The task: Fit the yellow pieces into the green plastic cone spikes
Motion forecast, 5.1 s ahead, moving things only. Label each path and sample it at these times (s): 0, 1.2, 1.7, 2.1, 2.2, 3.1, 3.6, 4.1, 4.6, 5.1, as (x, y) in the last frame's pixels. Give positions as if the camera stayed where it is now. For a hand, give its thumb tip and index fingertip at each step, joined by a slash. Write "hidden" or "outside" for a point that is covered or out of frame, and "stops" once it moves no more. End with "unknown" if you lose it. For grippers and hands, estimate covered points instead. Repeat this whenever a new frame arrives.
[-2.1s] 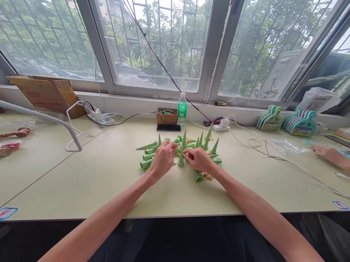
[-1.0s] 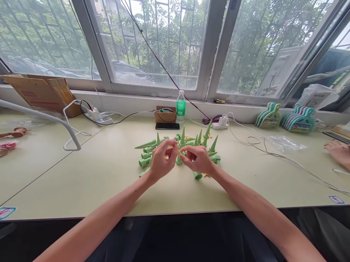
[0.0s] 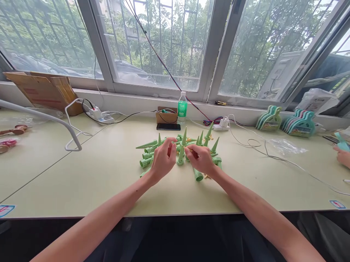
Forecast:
green plastic cone spike: (180, 157) (180, 157) (180, 155) (179, 152) (176, 148) (171, 143) stops
small yellow plastic piece: (185, 148) (188, 141) (187, 144) (185, 148) (185, 148) (180, 149) stops
left hand: (176, 146)/(178, 144) (183, 157)/(180, 160) (184, 161)/(179, 163) (185, 160)/(182, 160) (184, 154)/(181, 155) (181, 148)/(178, 150) (181, 148)/(178, 149) (182, 148)/(178, 149) (182, 148)/(178, 149) (180, 144)/(177, 149)
right hand: (186, 150)/(187, 156) (192, 146)/(187, 143) (189, 148)/(189, 147) (188, 149)/(187, 152) (187, 150)/(187, 153) (184, 151)/(182, 154) (183, 151)/(182, 155) (183, 152)/(182, 153) stops

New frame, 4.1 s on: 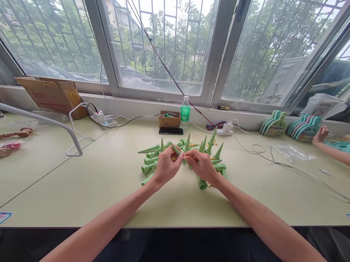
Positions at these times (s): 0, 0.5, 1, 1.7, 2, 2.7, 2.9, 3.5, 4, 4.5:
green plastic cone spike: (177, 150) (177, 150) (175, 148) (176, 149) (176, 149) (180, 149) (180, 153) (182, 155) (186, 164) (184, 159)
left hand: (185, 153)/(181, 155) (186, 153)/(182, 154) (183, 149)/(180, 154) (184, 150)/(181, 156) (184, 150)/(181, 156) (182, 150)/(183, 159) (172, 146)/(183, 154) (180, 147)/(181, 155) (187, 155)/(185, 149) (188, 157)/(185, 151)

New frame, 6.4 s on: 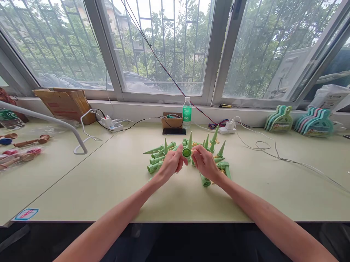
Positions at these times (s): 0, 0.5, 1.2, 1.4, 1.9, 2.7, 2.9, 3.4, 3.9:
green plastic cone spike: (186, 152) (188, 154) (187, 147) (188, 147) (188, 152) (191, 158) (192, 160) (189, 155) (185, 156)
left hand: (184, 145)/(186, 166) (186, 147)/(183, 166) (191, 154)/(186, 160) (191, 154)/(190, 158) (184, 150)/(191, 153) (188, 150)/(188, 153) (189, 152)/(188, 151) (190, 156)/(188, 149) (193, 159)/(192, 153)

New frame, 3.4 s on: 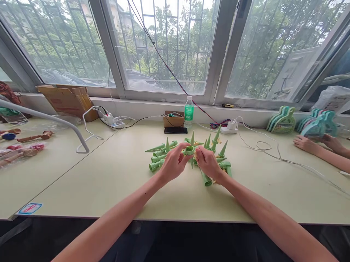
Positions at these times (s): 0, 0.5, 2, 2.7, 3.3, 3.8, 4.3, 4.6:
left hand: (192, 155)/(190, 148) (195, 158)/(194, 152) (190, 151)/(188, 146) (189, 152)/(186, 143) (189, 146)/(187, 149) (190, 149)/(187, 147) (193, 155)/(188, 145) (193, 156)/(190, 147)

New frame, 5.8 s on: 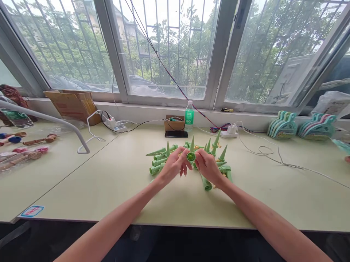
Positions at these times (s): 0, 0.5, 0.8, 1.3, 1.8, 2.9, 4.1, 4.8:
left hand: (189, 150)/(190, 155) (192, 154)/(190, 150) (192, 157)/(191, 149) (192, 162)/(191, 144) (190, 161)/(192, 145) (191, 154)/(189, 150) (187, 154)/(186, 147) (190, 155)/(188, 150)

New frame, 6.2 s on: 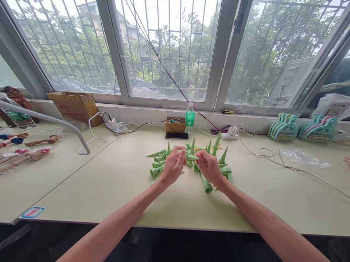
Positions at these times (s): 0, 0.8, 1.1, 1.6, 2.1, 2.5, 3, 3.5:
green plastic cone spike: (192, 157) (193, 167) (191, 161) (190, 158) (191, 160) (191, 162) (190, 156) (191, 156)
left hand: (186, 151)/(187, 153) (195, 162)/(190, 154) (194, 164)/(191, 154) (184, 150)/(186, 150) (189, 152)/(189, 154) (192, 157)/(189, 152) (194, 166)/(190, 150) (194, 167)/(191, 151)

